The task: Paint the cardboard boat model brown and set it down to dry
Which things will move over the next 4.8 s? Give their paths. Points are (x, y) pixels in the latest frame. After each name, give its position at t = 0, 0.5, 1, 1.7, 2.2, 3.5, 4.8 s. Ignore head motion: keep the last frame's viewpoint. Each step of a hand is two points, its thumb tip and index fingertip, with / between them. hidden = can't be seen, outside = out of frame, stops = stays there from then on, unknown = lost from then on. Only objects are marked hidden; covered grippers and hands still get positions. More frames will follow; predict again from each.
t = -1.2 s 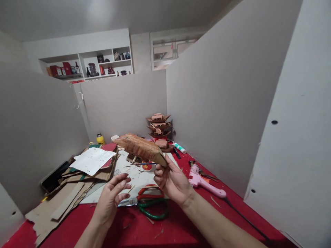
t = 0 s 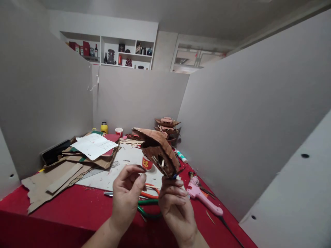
cardboard boat model: (159, 149) (148, 159) (140, 160) (143, 157) (140, 155) (116, 154) hidden
thin blue paintbrush: (175, 176) (165, 178) (155, 180) (159, 174) (155, 174) (157, 180) (164, 152)
left hand: (144, 173)/(143, 173) (139, 164)/(137, 154) (134, 159)/(135, 158) (123, 170)/(120, 161) (143, 174)/(121, 156) (118, 159)/(103, 145) unknown
right hand: (169, 179)/(179, 183) (165, 180)/(169, 187) (164, 175)/(162, 184) (163, 176)/(167, 181) (160, 176)/(162, 181) (175, 179)/(169, 178) (164, 150)/(161, 152)

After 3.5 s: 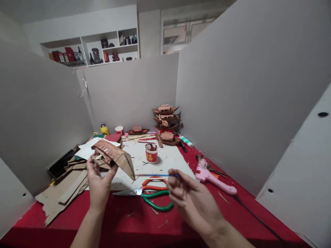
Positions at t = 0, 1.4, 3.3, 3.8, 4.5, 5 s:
cardboard boat model: (114, 157) hidden hidden hidden (127, 167) (131, 165)
thin blue paintbrush: (158, 175) (164, 143) (155, 149) (154, 150) (157, 147) (157, 152)
right hand: (175, 170)/(170, 170) (163, 141)/(161, 143) (165, 142)/(163, 147) (164, 144)/(162, 149) (165, 142)/(164, 146) (165, 145)/(162, 151)

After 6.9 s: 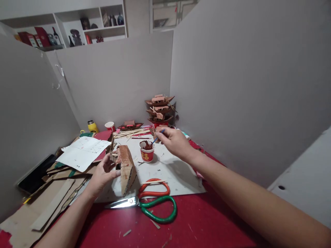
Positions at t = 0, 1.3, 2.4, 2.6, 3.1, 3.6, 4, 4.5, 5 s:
thin blue paintbrush: (157, 138) (162, 141) (156, 162) (156, 158) (156, 158) (155, 160) (156, 157) stops
right hand: (155, 132)/(157, 139) (162, 137)/(162, 140) (165, 151)/(163, 156) (166, 151)/(164, 154) (166, 153)/(162, 156) stops

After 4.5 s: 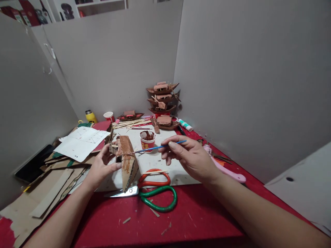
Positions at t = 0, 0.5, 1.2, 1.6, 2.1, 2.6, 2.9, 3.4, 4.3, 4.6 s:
thin blue paintbrush: (156, 147) (156, 148) (159, 151) (159, 151) (160, 147) (160, 149) (162, 147) (163, 147) (159, 133) (154, 132)
right hand: (169, 144)/(162, 145) (170, 144)/(163, 146) (172, 145)/(165, 147) (172, 143)/(166, 146) (172, 142)/(165, 145) (172, 139)/(168, 146) (173, 138)/(170, 145) (174, 138)/(170, 145) (159, 128)/(161, 135) (151, 130)/(155, 138)

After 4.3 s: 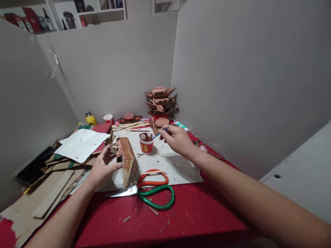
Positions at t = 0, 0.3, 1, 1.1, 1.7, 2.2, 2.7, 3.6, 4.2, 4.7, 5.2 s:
thin blue paintbrush: (158, 134) (153, 134) (168, 136) (167, 137) (167, 136) (169, 138) (172, 134) (157, 151) (157, 154) (157, 157) (155, 161)
left hand: (123, 163)/(118, 145) (122, 162)/(117, 144) (132, 166)/(125, 146) (132, 166)/(125, 147) (128, 163)/(121, 145) (127, 162)/(121, 146) (122, 159)/(117, 146) (125, 162)/(121, 147) stops
right hand: (157, 130)/(159, 137) (150, 131)/(154, 140) (166, 133)/(168, 137) (166, 134)/(167, 137) (167, 133)/(169, 135) (171, 135)/(171, 135) (172, 130)/(174, 131) (165, 142)/(164, 146) (164, 145)/(163, 149) (163, 148)/(162, 152) (161, 151)/(160, 155)

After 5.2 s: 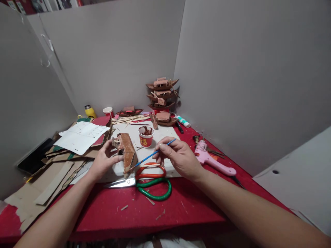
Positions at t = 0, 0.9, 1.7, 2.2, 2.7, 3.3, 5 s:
cardboard boat model: (127, 153) (128, 154) (128, 154) (128, 154) (124, 155) (119, 157) (114, 156)
thin blue paintbrush: (153, 154) (157, 147) (157, 148) (160, 141) (158, 144) (159, 140) (156, 159)
left hand: (125, 156)/(120, 140) (125, 157)/(120, 141) (125, 157)/(120, 142) (124, 157)/(120, 140) (121, 157)/(121, 140) (118, 154)/(120, 146) (108, 146)/(112, 140)
right hand: (159, 145)/(158, 148) (163, 139)/(162, 143) (163, 140)/(162, 144) (167, 134)/(166, 138) (170, 134)/(166, 138) (170, 133)/(166, 137) (164, 167)/(156, 162)

